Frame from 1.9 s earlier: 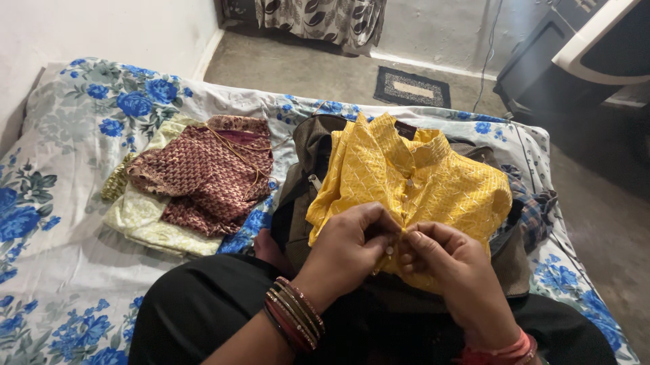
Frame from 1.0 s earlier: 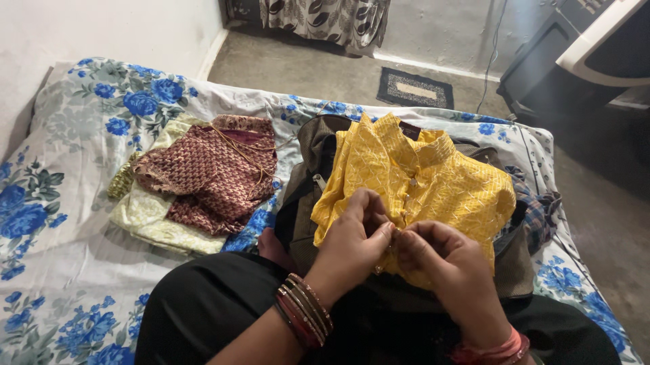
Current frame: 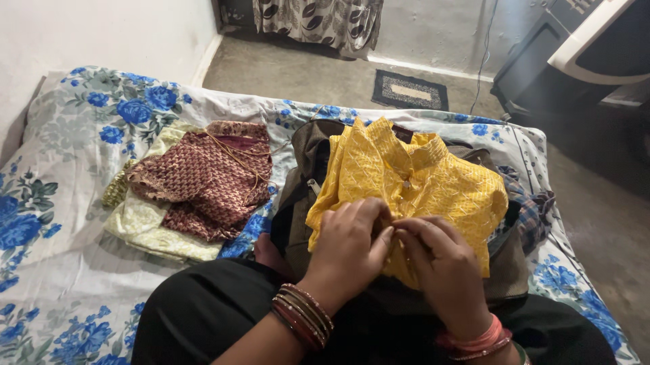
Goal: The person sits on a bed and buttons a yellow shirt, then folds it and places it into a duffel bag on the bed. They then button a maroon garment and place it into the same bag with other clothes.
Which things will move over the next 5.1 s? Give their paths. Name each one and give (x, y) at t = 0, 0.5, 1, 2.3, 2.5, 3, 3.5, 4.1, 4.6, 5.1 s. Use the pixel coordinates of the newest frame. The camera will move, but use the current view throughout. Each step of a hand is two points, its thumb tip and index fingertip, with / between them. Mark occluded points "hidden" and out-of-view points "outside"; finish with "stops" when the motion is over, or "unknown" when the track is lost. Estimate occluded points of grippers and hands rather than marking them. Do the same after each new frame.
left hand: (391, 233)/(384, 218) (349, 220)/(359, 183) (370, 212)/(377, 204) (388, 262)/(381, 254) (379, 254)/(376, 244) (370, 257)/(372, 244) (388, 264)/(388, 250) (384, 263)/(387, 250) (386, 253)/(386, 248) (384, 256)/(385, 244)
right hand: (402, 233)/(401, 219) (420, 222)/(423, 191) (401, 259)/(397, 245) (390, 267)/(398, 254) (391, 259)/(394, 250) (389, 267)/(391, 260) (404, 258)/(398, 257) (410, 257)/(397, 254) (393, 267)/(395, 259) (402, 253)/(392, 254)

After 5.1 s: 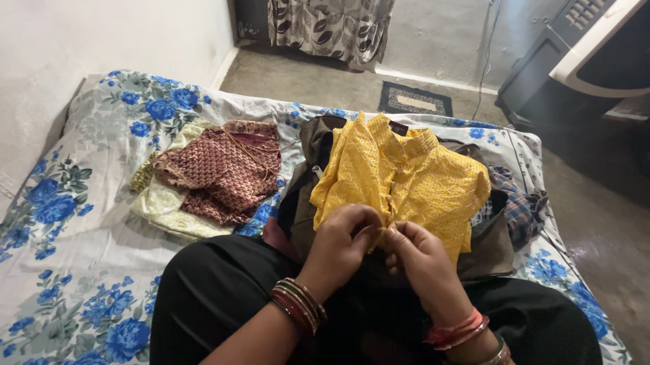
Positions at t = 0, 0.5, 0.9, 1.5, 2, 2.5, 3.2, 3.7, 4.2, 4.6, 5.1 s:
yellow shirt: (400, 186) (400, 191) (409, 173) (407, 168) (407, 169) (408, 168) (406, 165) (406, 167) stops
left hand: (373, 232)/(373, 221) (354, 199)/(349, 183) (362, 156)/(357, 142) (373, 191)/(373, 188) (380, 206)/(376, 199) (369, 204)/(371, 196) (396, 219)/(388, 204) (397, 213)/(389, 205) (385, 214)/(390, 205) (373, 198)/(374, 193) (393, 209)/(381, 209)
right hand: (390, 232)/(381, 234) (425, 214)/(448, 184) (443, 173)/(447, 163) (393, 204)/(407, 213) (405, 215)/(398, 216) (401, 211)/(409, 213) (410, 216)/(401, 217) (406, 213)/(407, 203) (411, 210)/(415, 200) (410, 210)/(417, 204) (398, 215)/(407, 211)

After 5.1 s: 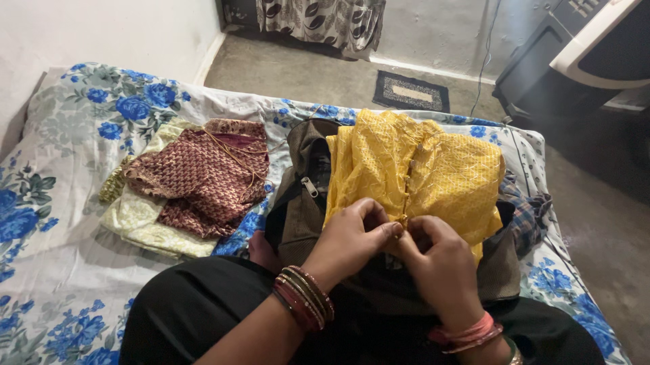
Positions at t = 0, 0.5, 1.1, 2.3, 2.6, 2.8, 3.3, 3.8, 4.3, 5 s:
yellow shirt: (413, 182) (413, 182) (416, 182) (413, 186) (409, 196) (407, 199) (407, 182) (410, 196) (433, 193) (427, 195)
left hand: (396, 228)/(382, 226) (391, 228)/(388, 221) (394, 227)/(389, 221) (383, 215)/(366, 174) (351, 182)/(326, 173) (358, 196)/(340, 195) (351, 199)/(332, 194) (444, 279)/(449, 226) (491, 110)/(497, 99) (507, 118)/(495, 120)
right hand: (402, 234)/(411, 227) (414, 231)/(402, 229) (406, 233)/(402, 232) (388, 129)/(400, 119) (383, 115)/(391, 104) (374, 127)/(381, 117) (376, 208)/(385, 162) (504, 143)/(498, 172) (493, 165)/(493, 167) (489, 170)/(468, 171)

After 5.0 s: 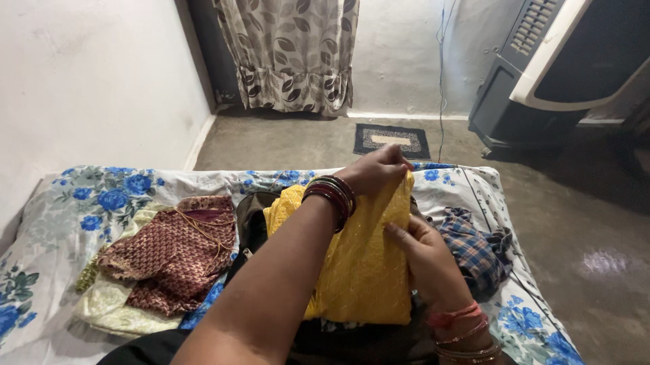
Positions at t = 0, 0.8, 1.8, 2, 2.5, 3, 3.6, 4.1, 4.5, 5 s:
yellow shirt: (350, 251) (349, 257) (330, 252) (330, 252) (308, 259) (314, 261) (308, 269) (318, 230) (292, 290) (335, 279)
left hand: (412, 169)/(409, 169) (411, 183)/(411, 181) (383, 288)/(375, 246) (380, 320)/(376, 271) (251, 258)/(238, 239) (264, 267)/(266, 267) (268, 272)/(270, 271) (256, 247)/(273, 256) (262, 259)/(300, 266) (382, 276)/(376, 252)
right hand: (394, 223)/(384, 223) (398, 220)/(383, 219) (394, 271)/(387, 274) (391, 281)/(405, 275) (287, 185)/(302, 164) (279, 184)/(276, 178) (260, 345)/(257, 280) (325, 233)/(315, 229) outside/(265, 299) (292, 308)/(322, 250)

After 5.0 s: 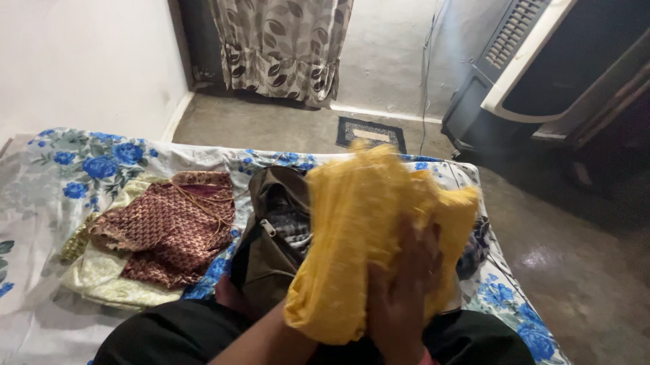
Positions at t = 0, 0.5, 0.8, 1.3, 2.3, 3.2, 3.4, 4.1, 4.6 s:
yellow shirt: (376, 243) (523, 271) (561, 277) (409, 237) (399, 236) (394, 233) (390, 246) (394, 229) (387, 232)
brown duffel bag: (340, 253) (340, 253) (351, 257) (353, 254) (358, 247) (351, 248) (352, 251) (344, 249) (347, 248)
left hand: (416, 242)/(398, 228) (476, 203)/(472, 206) (416, 234)/(420, 216) (419, 185)/(417, 189) (385, 166)/(388, 165) (397, 163)/(391, 161) (395, 173)/(391, 168) (429, 234)/(421, 211) (426, 237)/(431, 219)
right hand: (352, 261)/(376, 214) (435, 269)/(446, 230) (489, 226)/(493, 205) (386, 251)/(414, 209) (399, 220)/(403, 200) (357, 201)/(345, 176) (369, 212)/(367, 201) (467, 260)/(458, 257) (407, 270)/(428, 240)

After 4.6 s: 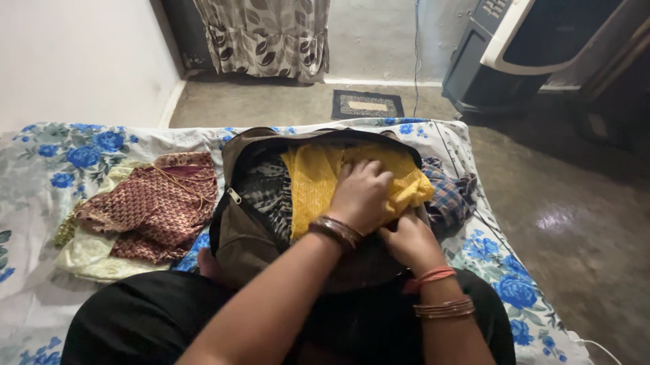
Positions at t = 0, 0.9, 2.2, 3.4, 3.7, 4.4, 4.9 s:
brown duffel bag: (323, 211) (329, 205) (328, 203) (319, 210) (316, 207) (324, 198) (315, 196)
left hand: (390, 191)/(395, 172) (431, 178)/(418, 177) (405, 163)/(400, 142) (398, 152)/(394, 144) (378, 186)/(372, 188) (296, 129)/(298, 130) (282, 134)/(282, 123)
right hand: (379, 227)/(400, 195) (443, 195)/(437, 206) (418, 195)/(418, 208) (407, 144)/(412, 141) (404, 147)/(411, 143) (343, 169)/(346, 161) (284, 183)/(302, 148)

